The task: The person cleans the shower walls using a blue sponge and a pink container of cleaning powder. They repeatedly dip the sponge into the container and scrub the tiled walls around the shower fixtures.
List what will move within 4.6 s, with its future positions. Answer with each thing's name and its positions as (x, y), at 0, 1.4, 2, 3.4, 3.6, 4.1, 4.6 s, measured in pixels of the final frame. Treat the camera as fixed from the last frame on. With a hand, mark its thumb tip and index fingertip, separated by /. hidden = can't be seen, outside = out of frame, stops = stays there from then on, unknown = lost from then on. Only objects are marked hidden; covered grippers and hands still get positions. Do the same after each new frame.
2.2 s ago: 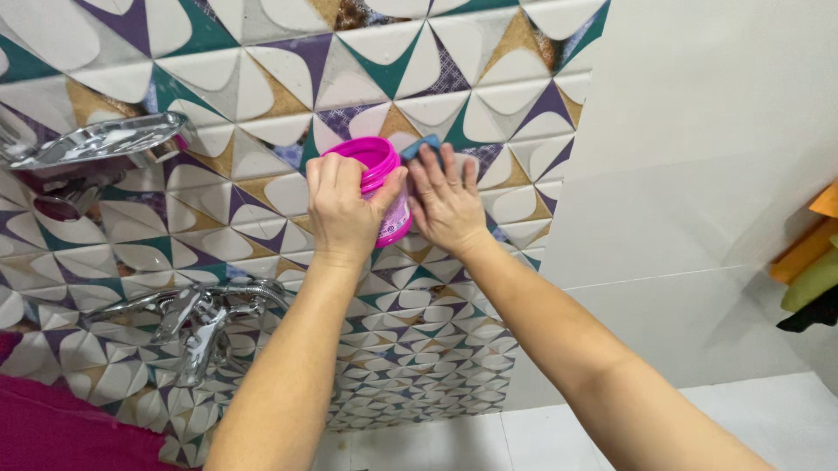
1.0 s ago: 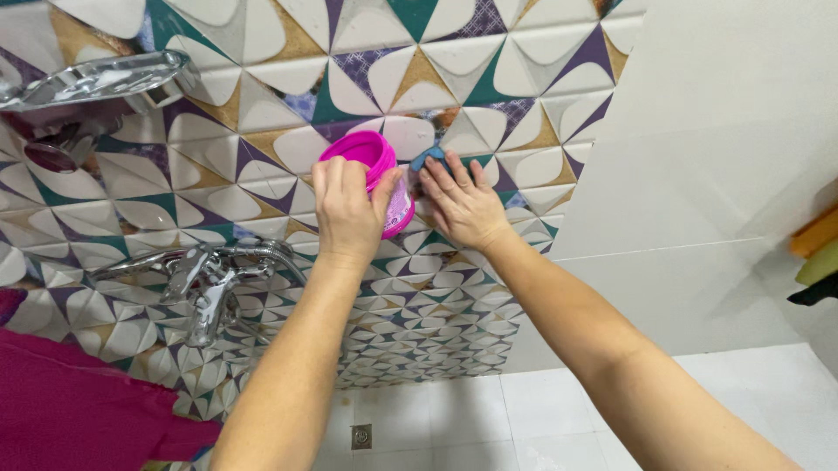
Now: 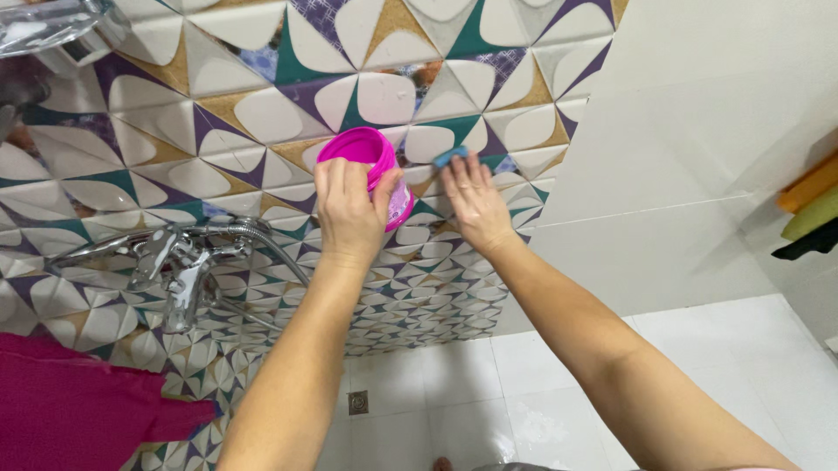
pink plastic container: (368, 177) (370, 188) (371, 193) (301, 236) (307, 229) (341, 210) (383, 202)
blue sponge: (450, 157) (522, 146) (534, 144) (303, 174) (324, 132) (523, 99) (486, 107)
left hand: (398, 172)/(371, 171) (402, 191)/(380, 187) (406, 199)/(383, 194) (338, 238)/(313, 238) (343, 231)/(319, 230) (377, 219)/(355, 213) (419, 213)/(398, 204)
right hand: (461, 201)/(450, 168) (522, 161)/(524, 144) (538, 158)/(529, 146) (320, 196)/(301, 176) (348, 158)/(326, 136) (536, 117)/(523, 99) (499, 126)/(489, 106)

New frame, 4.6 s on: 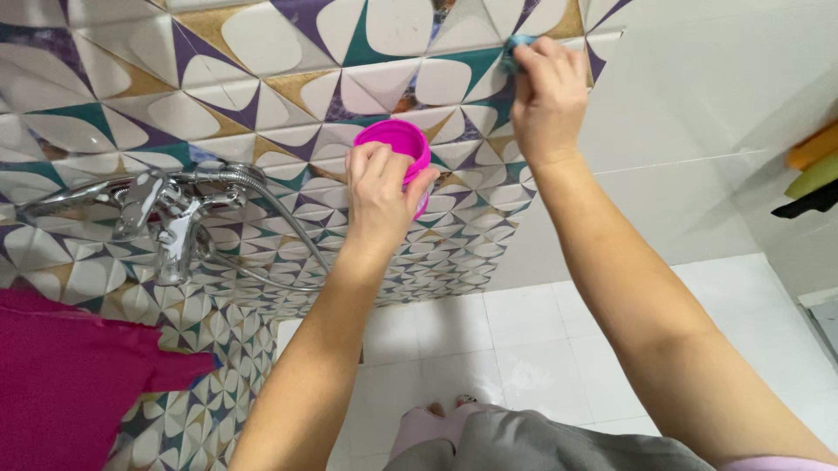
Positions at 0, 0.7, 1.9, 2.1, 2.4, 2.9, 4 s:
pink plastic container: (395, 161) (396, 166) (375, 211) (373, 205) (364, 204) (354, 220) (321, 241)
blue sponge: (517, 51) hidden (373, 181) (418, 122) (421, 89) (370, 85) (351, 171)
left hand: (435, 175)/(413, 164) (425, 185)/(409, 167) (398, 223)/(385, 206) (396, 221)/(379, 210) (392, 222)/(372, 214) (381, 241)/(359, 238) (348, 261)/(327, 262)
right hand: (530, 75)/(522, 51) (562, 23)/outside (385, 185)/(379, 171) (424, 137)/(422, 117) (424, 119)/(407, 98) (377, 121)/(358, 101) (353, 186)/(350, 180)

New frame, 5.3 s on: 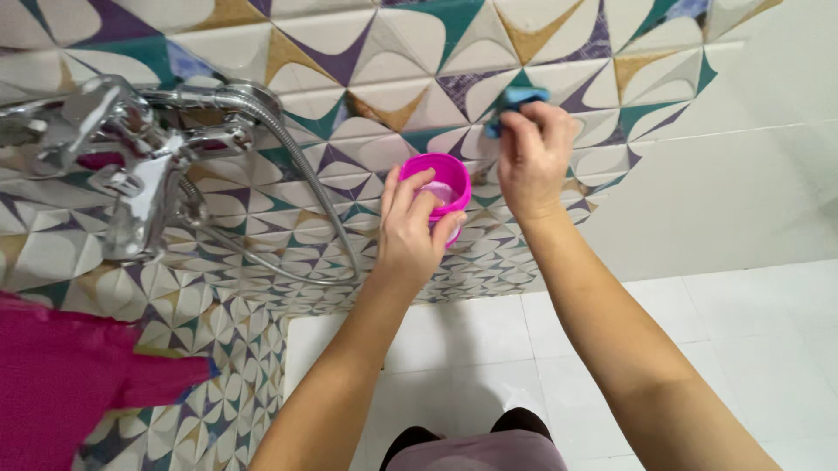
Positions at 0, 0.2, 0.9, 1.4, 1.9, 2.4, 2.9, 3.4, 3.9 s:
pink plastic container: (436, 192) (446, 193) (467, 190) (471, 211) (461, 214) (454, 213) (450, 215) (448, 214) (434, 211)
blue sponge: (519, 105) (496, 111) (525, 128) (624, 123) (593, 131) (563, 139) (506, 156) (555, 153) (525, 155)
left hand: (462, 216)/(438, 205) (471, 212)/(450, 200) (492, 211)/(475, 196) (491, 212)/(475, 201) (474, 203)/(457, 193) (465, 200)/(450, 194) (462, 202)/(446, 198) (455, 202)/(438, 198) (441, 196)/(424, 193)
right hand: (508, 131)/(507, 117) (500, 140)/(494, 121) (523, 151)/(522, 139) (609, 139)/(615, 121) (511, 157)/(500, 141) (562, 147)/(560, 126) (511, 170)/(505, 163) (567, 162)/(562, 152) (539, 163)/(530, 157)

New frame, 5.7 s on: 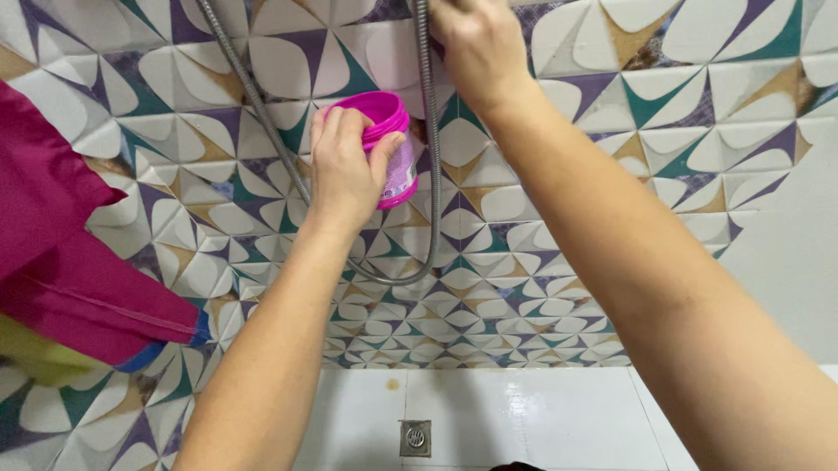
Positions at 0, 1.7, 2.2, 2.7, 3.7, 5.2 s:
pink plastic container: (384, 148) (358, 157) (323, 132) (290, 76) (377, 224) (334, 220)
left hand: (398, 135)/(370, 128) (378, 137)/(346, 128) (340, 108)/(306, 102) (300, 49)/(258, 37) (398, 223)/(380, 206) (355, 213)/(330, 206)
right hand: (454, 27)/(438, 12) (374, 7)/outside (318, 12)/outside (310, 2)/outside (379, 197)/(368, 195) (351, 73)/(329, 49)

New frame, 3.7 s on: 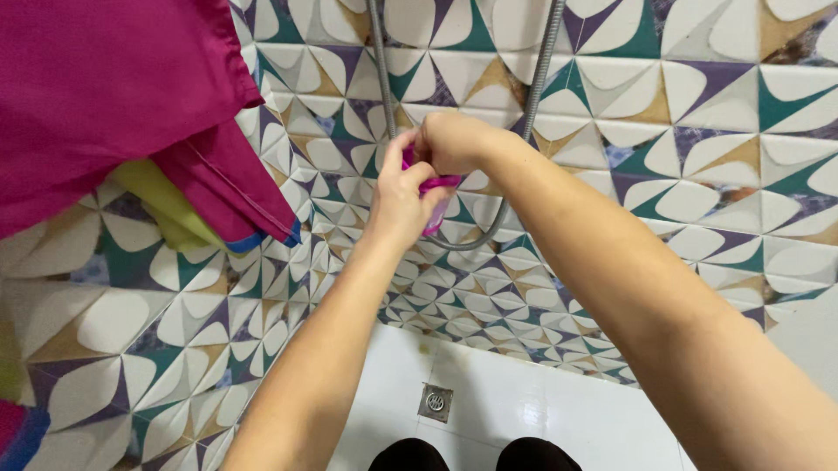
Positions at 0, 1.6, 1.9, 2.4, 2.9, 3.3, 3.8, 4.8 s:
pink plastic container: (431, 194) (392, 185) (391, 185) (391, 171) (397, 174) (400, 179) (405, 177) (437, 189)
blue sponge: hidden hidden (448, 86) (429, 42) (444, 62) (515, 61) (494, 96) (456, 157)
left hand: (450, 196)/(436, 177) (411, 182)/(390, 172) (409, 183)/(388, 172) (410, 171)/(389, 161) (413, 175)/(394, 163) (417, 179)/(396, 168) (421, 179)/(401, 169) (450, 189)/(429, 181)
right hand: (433, 172)/(423, 169) (429, 54)/(413, 29) (443, 122)/(420, 96) (423, 80)/(405, 60) (432, 95)/(422, 84) (504, 92)/(491, 82) (480, 73)/(465, 58) (461, 203)/(441, 157)

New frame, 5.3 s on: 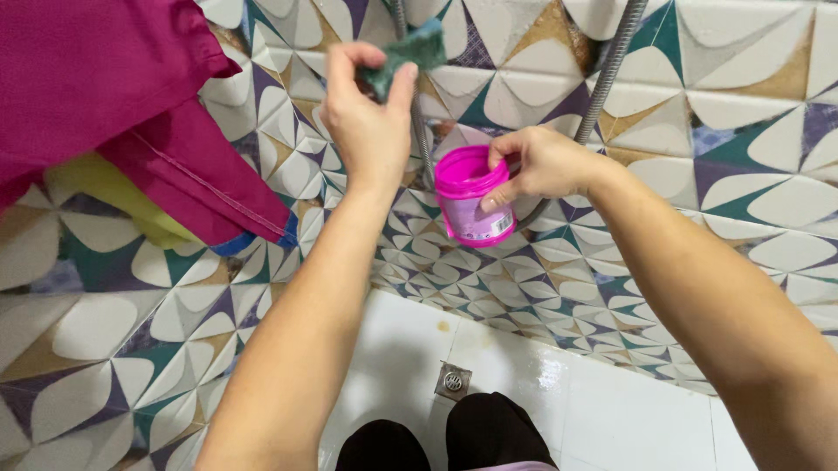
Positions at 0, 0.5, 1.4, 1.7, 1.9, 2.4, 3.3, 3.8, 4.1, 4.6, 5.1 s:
pink plastic container: (474, 196) (472, 192) (477, 193) (478, 182) (477, 180) (479, 176) (480, 173) (478, 175) (479, 178) (482, 176) (483, 173)
blue sponge: (406, 59) (451, 23) (479, 21) (420, 25) (388, 22) (416, 16) (335, 33) outside outside outside outside
left hand: (412, 71)/(381, 67) (446, 62)/(443, 28) (472, 48)/(468, 20) (418, 41)/(413, 14) (396, 35)/(388, 15) (417, 42)/(408, 26) (358, 76)/(334, 33) (333, 53)/outside (299, 33)/outside outside outside
right hand: (487, 209)/(498, 185) (491, 196)/(499, 174) (492, 197)/(501, 174) (496, 191)/(504, 163) (498, 183)/(507, 154) (502, 174)/(510, 148) stops

